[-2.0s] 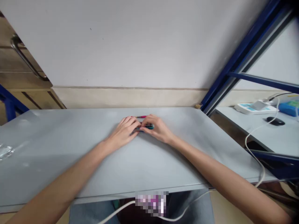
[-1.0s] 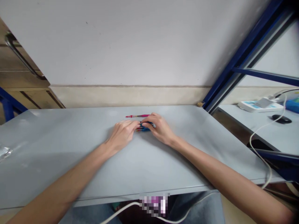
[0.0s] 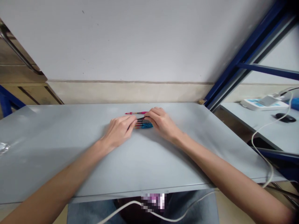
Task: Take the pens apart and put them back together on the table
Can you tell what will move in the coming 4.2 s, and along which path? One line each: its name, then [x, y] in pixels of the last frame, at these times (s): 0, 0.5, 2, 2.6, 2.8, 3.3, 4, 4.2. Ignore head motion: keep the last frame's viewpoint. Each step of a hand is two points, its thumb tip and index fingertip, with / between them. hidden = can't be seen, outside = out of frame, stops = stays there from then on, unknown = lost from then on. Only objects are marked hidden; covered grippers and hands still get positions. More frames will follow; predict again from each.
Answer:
black ink refill: [140, 118] [141, 111] [148, 145] [139, 145] stops
blue pen grip section: hidden hidden [149, 132] [148, 131] [149, 132] [141, 145] stops
left hand: [135, 121]/[135, 125] [136, 119]/[135, 125] [135, 135]/[134, 138] [135, 134]/[135, 133] [134, 131]/[135, 132] [136, 126]/[140, 126] [128, 125]/[133, 128] [127, 127]/[133, 129]
right hand: [147, 117]/[145, 120] [146, 120]/[146, 126] [140, 142]/[143, 142] [145, 133]/[144, 134] [145, 134]/[147, 138] [149, 126]/[147, 127] [146, 121]/[143, 121] [145, 120]/[145, 126]

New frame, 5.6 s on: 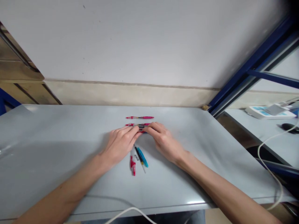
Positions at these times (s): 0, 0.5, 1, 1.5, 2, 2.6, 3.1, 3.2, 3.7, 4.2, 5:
blue pen grip section: [154, 128] [166, 123] [152, 144] [150, 146] [147, 149] [147, 152] [152, 144] [152, 145] [149, 157] stops
red ink refill: [142, 132] [133, 119] [140, 124] [139, 128] [140, 128] [139, 129] [138, 128] [138, 128] [139, 128] [144, 132] [143, 143]
left hand: [139, 133]/[137, 136] [130, 123]/[130, 130] [139, 127]/[136, 135] [139, 130]/[136, 138] [138, 131]/[135, 139] [137, 132]/[135, 140] [136, 132]/[135, 137] [136, 132]/[135, 138] [138, 131]/[135, 137] [145, 133]/[141, 141] [138, 130]/[135, 132]
right hand: [154, 134]/[141, 133] [158, 121]/[158, 127] [136, 149]/[139, 149] [138, 148]/[134, 152] [137, 151]/[134, 156] [137, 152]/[134, 158] [148, 142]/[142, 142] [148, 143]/[142, 144] [146, 143]/[142, 147] [149, 125]/[145, 130] [145, 132]/[147, 142]

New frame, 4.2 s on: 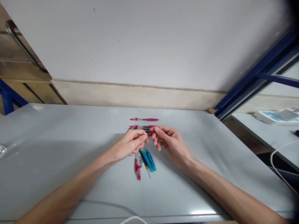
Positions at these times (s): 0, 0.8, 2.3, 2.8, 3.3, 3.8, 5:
red ink refill: [150, 134] [149, 146] [146, 161] stops
clear pen barrel with blue clip: hidden [129, 149] [127, 161] [130, 168] stops
left hand: [151, 135]/[147, 144] [143, 131]/[140, 133] [135, 143]/[131, 143] [140, 144]/[133, 148] [143, 134]/[146, 132] [135, 138]/[136, 144] [134, 128]/[136, 133]
right hand: [156, 127]/[151, 132] [152, 134]/[153, 144] [149, 139]/[153, 146] [157, 133]/[156, 134] [155, 127]/[157, 136] [151, 138]/[147, 135] [163, 125]/[159, 129]

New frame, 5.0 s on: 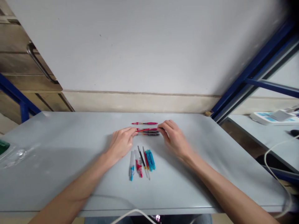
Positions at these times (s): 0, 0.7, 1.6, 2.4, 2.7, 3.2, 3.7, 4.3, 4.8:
blue pen grip section: hidden [151, 147] [150, 148] [154, 156] stops
red ink refill: [146, 131] [144, 129] [144, 130] [149, 133] [158, 125] [147, 153] [147, 158] stops
clear pen barrel with blue clip: hidden hidden hidden hidden hidden [134, 136] [131, 135] [119, 158] [128, 166]
left hand: [135, 132]/[137, 137] [136, 133]/[137, 138] [136, 134]/[137, 139] [142, 138]/[141, 144] [142, 133]/[147, 128] [139, 133]/[138, 132] [136, 131]/[134, 131] [128, 141]/[125, 142] [138, 124]/[138, 126]
right hand: [160, 128]/[157, 132] [140, 148]/[141, 152] [141, 149]/[141, 152] [151, 134]/[149, 133] [167, 119]/[164, 124] [143, 138]/[151, 149] [141, 144]/[147, 150] [157, 133]/[154, 134] [155, 134]/[155, 134]

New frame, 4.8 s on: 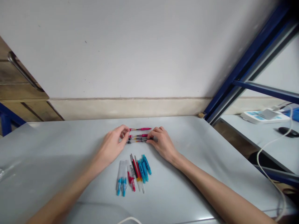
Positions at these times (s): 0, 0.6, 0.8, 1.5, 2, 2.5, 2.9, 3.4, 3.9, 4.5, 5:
black pen grip section: [145, 141] [145, 141] [145, 140] [141, 143] [138, 145] [140, 142] [139, 145] [137, 146] [146, 145] [157, 143] [130, 160]
left hand: [128, 133]/[129, 134] [136, 142]/[138, 141] [135, 142]/[137, 142] [134, 141]/[134, 141] [130, 144]/[129, 150] [134, 142]/[137, 143] [136, 143]/[137, 145] [137, 143]/[137, 145] [134, 143]/[133, 147] [114, 138]/[122, 138] [120, 139]/[127, 140]
right hand: [148, 140]/[148, 141] [148, 137]/[150, 145] [147, 138]/[147, 144] [144, 139]/[144, 148] [146, 142]/[139, 145] [140, 145]/[137, 140] [140, 146]/[137, 145] [142, 142]/[139, 147] [146, 145]/[135, 144] [155, 134]/[153, 138] [129, 160]/[129, 164]

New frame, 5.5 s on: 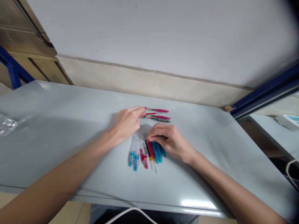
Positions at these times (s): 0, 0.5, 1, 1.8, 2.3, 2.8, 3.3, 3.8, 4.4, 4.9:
black pen grip section: [161, 138] [159, 140] [169, 131] [174, 149] stops
red ink refill: [151, 114] [151, 114] [150, 114] [159, 116] [180, 123] [161, 137] [155, 147] stops
clear pen barrel with black clip: hidden hidden hidden hidden hidden hidden [130, 135] [129, 157] [131, 154] [131, 154]
left hand: [135, 117]/[144, 118] [136, 118]/[144, 119] [136, 116]/[143, 119] [149, 117]/[147, 123] [150, 116]/[151, 117] [148, 116]/[148, 117] [139, 116]/[137, 118] [133, 134]/[129, 136] [143, 109]/[141, 114] [152, 116]/[153, 117]
right hand: [153, 136]/[147, 143] [148, 139]/[142, 145] [157, 130]/[152, 130] [161, 126]/[158, 127] [189, 106]/[181, 117] [162, 125]/[164, 136] [160, 127]/[163, 136] [159, 181]/[162, 163] [166, 120]/[166, 119] [169, 115]/[168, 126]

